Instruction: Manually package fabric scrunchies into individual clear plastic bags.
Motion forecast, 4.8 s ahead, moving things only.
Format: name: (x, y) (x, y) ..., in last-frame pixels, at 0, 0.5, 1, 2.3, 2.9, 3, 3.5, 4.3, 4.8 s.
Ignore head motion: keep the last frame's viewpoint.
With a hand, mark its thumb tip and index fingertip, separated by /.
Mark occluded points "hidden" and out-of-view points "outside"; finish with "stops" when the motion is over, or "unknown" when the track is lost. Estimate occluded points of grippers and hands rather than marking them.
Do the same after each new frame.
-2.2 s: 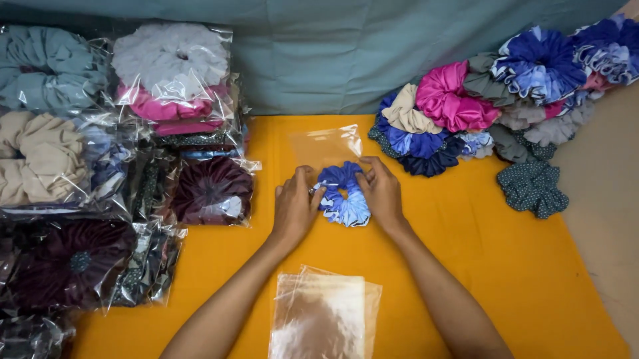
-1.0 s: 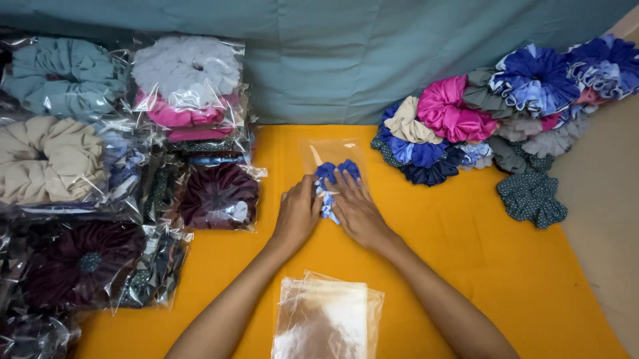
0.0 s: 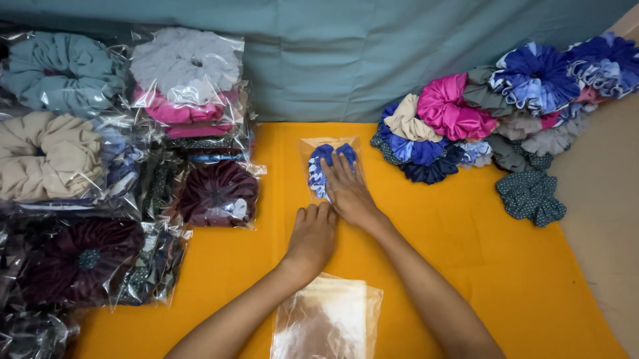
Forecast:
blue and white patterned scrunchie: (332, 173) (329, 163) (330, 161) (335, 158) (341, 161) stops
left hand: (327, 227)/(332, 217) (327, 229)/(330, 219) (329, 229)/(331, 219) (349, 190)/(350, 186) (355, 159)/(356, 148) (354, 162)/(357, 148) (355, 162)/(357, 144) (352, 162)/(358, 149) (350, 158)/(359, 148)
right hand: (330, 187)/(321, 160) (325, 174)/(316, 148) (329, 176)/(316, 151) (324, 204)/(319, 172) (324, 196)/(326, 180) (332, 206)/(332, 185) (319, 282)/(314, 277) (345, 216)/(338, 193) (348, 217)/(335, 201)

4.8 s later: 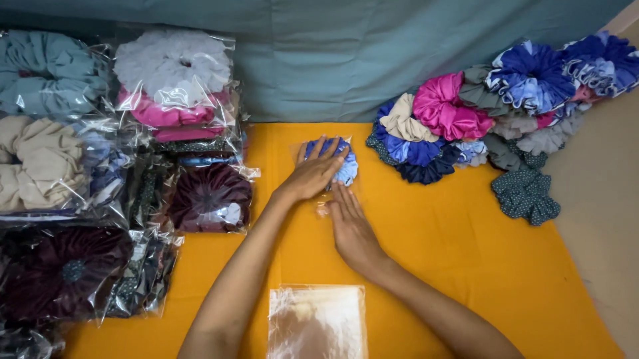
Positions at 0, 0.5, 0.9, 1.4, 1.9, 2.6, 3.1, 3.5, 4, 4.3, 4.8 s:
blue and white patterned scrunchie: (330, 163) (330, 162) (330, 161) (330, 161) (330, 163) (331, 164) (338, 180) stops
clear plastic bag: (327, 175) (327, 174) (328, 175) (328, 174) (330, 174) (330, 175) (337, 191) (335, 191) (335, 190) (337, 183) (338, 183)
left hand: (340, 160)/(349, 149) (345, 168)/(352, 153) (350, 175)/(354, 157) (348, 174)/(357, 158) (346, 181)/(354, 159) (346, 186)/(354, 162) (352, 205)/(364, 181) (353, 205)/(365, 181) (352, 206)/(363, 182) (349, 201)/(364, 182) (331, 211)/(329, 208)
right hand: (339, 220)/(326, 204) (317, 208)/(321, 182) (319, 206)/(320, 182) (316, 207)/(320, 183) (361, 232)/(352, 225) (364, 182)/(362, 168) (372, 203)/(362, 197) (368, 215)/(365, 211) (363, 218)/(366, 215) (367, 208)/(364, 205) (368, 202)/(366, 198)

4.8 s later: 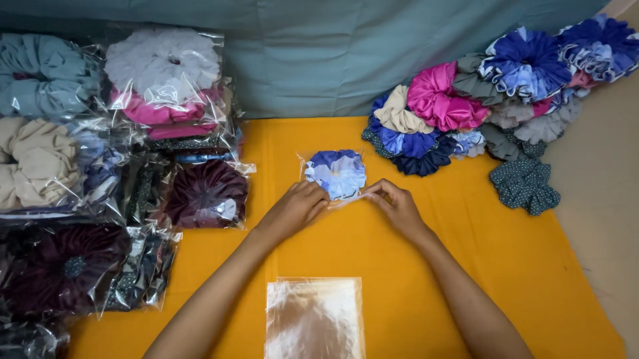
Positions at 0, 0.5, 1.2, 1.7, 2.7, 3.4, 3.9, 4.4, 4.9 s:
blue and white patterned scrunchie: (335, 175) (338, 174) (340, 177) (339, 178) (339, 178) (338, 182) (335, 191) stops
clear plastic bag: (334, 177) (337, 176) (339, 178) (338, 179) (338, 179) (338, 182) (335, 191) stops
left hand: (329, 205)/(326, 203) (314, 206)/(315, 204) (314, 197)/(313, 199) (310, 195)/(311, 194) (307, 203)/(312, 189) (310, 174)/(304, 172) (308, 176)/(299, 165) (334, 185)/(326, 160) (334, 185)/(326, 161)
right hand: (365, 196)/(364, 192) (369, 193)/(368, 189) (371, 192)/(371, 186) (371, 191)/(370, 184) (368, 204)/(362, 179) (360, 172)/(362, 165) (358, 176)/(364, 157) (352, 177)/(354, 161) (355, 176)/(356, 162)

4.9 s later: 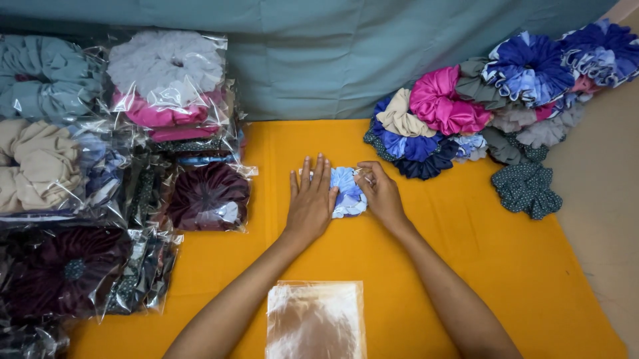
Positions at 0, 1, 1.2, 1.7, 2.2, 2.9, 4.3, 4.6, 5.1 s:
left hand: (337, 187)/(329, 163) (336, 188)/(328, 164) (336, 188)/(329, 165) (336, 188)/(328, 165) (336, 188)/(328, 165) (337, 188)/(328, 165) (336, 187)/(328, 165) (335, 188)/(328, 165) (337, 189)/(328, 181)
right hand: (357, 178)/(358, 164) (340, 190)/(338, 165) stops

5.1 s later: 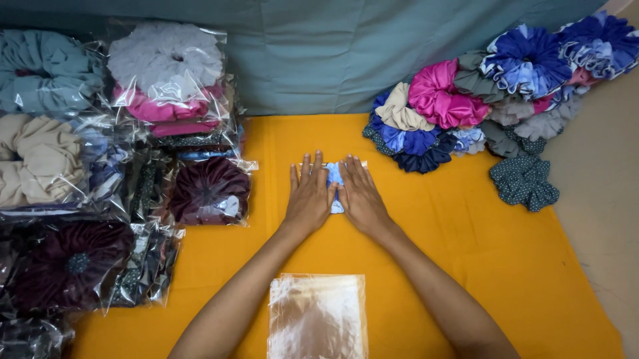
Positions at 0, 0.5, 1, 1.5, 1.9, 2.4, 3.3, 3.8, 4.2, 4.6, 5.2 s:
blue and white patterned scrunchie: (334, 187) (334, 188) (334, 188) (334, 188) (334, 187) (333, 188) (339, 189) (342, 200) (333, 198) (292, 198) (213, 187)
clear plastic bag: (334, 187) (334, 188) (334, 188) (334, 188) (334, 187) (333, 188) (339, 189) (341, 201) (332, 198) (290, 199) (212, 189)
left hand: (337, 184)/(329, 176) (336, 186)/(328, 176) (331, 195)/(327, 173) (331, 194)/(328, 173) (331, 195)/(327, 173) (331, 195)/(328, 174) (333, 198)/(320, 177) (321, 194)/(317, 179) (311, 187)/(307, 169) (266, 180)/(262, 168) (181, 172)/(176, 164)
right hand: (340, 188)/(339, 163) (340, 188)/(339, 163) (340, 187)/(339, 162) (340, 188)/(339, 162) (339, 187)/(339, 162) (340, 187)/(339, 164) (354, 188)/(353, 160) (359, 201)/(356, 169) (350, 199)/(349, 165) (311, 195)/(312, 163) (227, 184)/(234, 152)

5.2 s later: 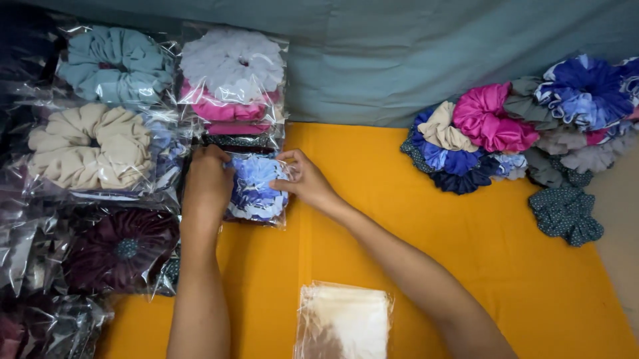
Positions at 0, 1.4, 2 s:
left hand: (229, 170)/(226, 161) (262, 197)/(242, 169) (287, 190)/(270, 178)
right hand: (271, 185)/(279, 155) (282, 180)/(291, 168) (309, 188)/(314, 167)

